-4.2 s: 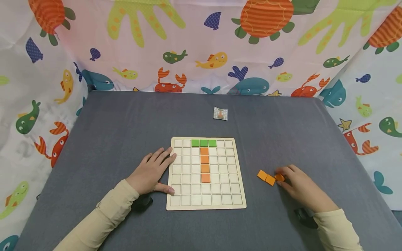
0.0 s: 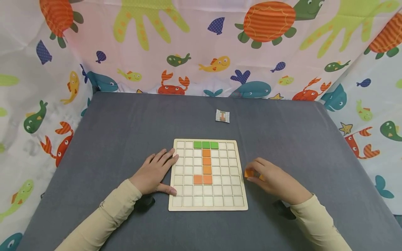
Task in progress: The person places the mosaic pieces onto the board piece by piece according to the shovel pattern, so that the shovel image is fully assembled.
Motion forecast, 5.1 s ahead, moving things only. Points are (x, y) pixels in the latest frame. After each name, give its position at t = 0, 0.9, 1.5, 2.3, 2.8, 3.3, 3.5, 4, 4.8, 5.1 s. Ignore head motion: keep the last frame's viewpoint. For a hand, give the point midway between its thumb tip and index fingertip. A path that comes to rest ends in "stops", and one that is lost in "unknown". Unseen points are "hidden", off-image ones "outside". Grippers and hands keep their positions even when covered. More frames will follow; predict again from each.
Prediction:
orange square tile: (249, 174) (217, 179) stops
orange square tile: (263, 178) (263, 178) (263, 178) (264, 176) (262, 175) (228, 179) (217, 185) (208, 191) stops
right hand: (248, 176) (218, 182) (219, 181) (260, 176) (259, 175) (229, 180) (217, 187) (209, 193) (227, 154) (212, 168)

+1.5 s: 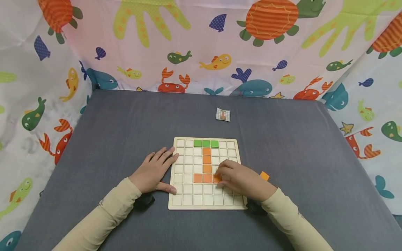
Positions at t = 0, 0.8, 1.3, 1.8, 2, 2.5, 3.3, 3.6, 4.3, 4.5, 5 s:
orange square tile: (264, 176) (264, 176) (262, 175) (229, 179) (217, 184) (208, 190) stops
right hand: (219, 181) (261, 175) (260, 174) (229, 179) (218, 186) (209, 192) (228, 153) (212, 168) (227, 152) (227, 155) (227, 151)

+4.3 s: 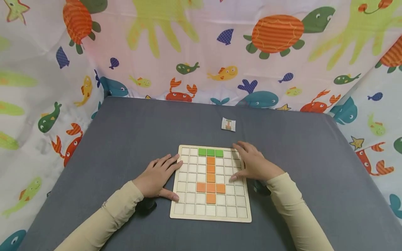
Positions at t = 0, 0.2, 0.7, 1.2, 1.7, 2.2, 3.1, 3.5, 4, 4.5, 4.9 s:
green square tile: hidden hidden (150, 176) (152, 173) (162, 170) (200, 195) stops
green square tile: hidden hidden (145, 180) (145, 180) (145, 180) (145, 180) (145, 180) (145, 180) (145, 180) (146, 182) (158, 174)
left hand: (183, 178) (181, 176) (158, 177) (156, 173) (167, 171) (202, 195) (205, 199) (206, 198) (160, 177) (152, 182) (163, 176)

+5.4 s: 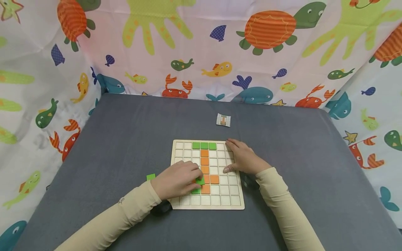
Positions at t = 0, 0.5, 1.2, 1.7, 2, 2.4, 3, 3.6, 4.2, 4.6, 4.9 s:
green square tile: (200, 181) (213, 190) stops
green square tile: (151, 177) (151, 177) (151, 177) (151, 177) (150, 177) (151, 175) (178, 183) (198, 203) (207, 200) stops
left hand: (202, 184) (214, 192) (219, 193) (179, 173) (158, 180) (156, 177) (181, 183) (200, 203) (207, 203) (205, 199) (178, 186)

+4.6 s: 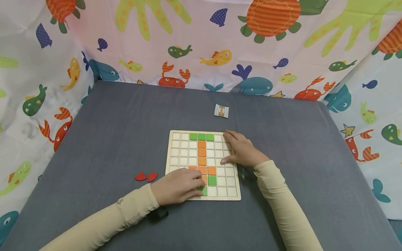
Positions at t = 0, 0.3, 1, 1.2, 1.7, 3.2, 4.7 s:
red quarter-circle tile: (140, 177) (140, 177) (140, 177) (143, 179) (158, 182) (194, 190) (194, 190)
left hand: (203, 192) (175, 178) (145, 182) (148, 182) (163, 184) (197, 189) (175, 180)

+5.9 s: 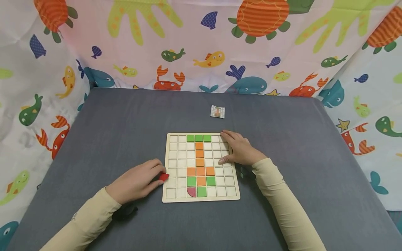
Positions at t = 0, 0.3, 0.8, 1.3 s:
red quarter-circle tile: (164, 177) (190, 184) (207, 191) (212, 191)
left hand: (168, 179) (193, 184) (208, 196) (215, 195)

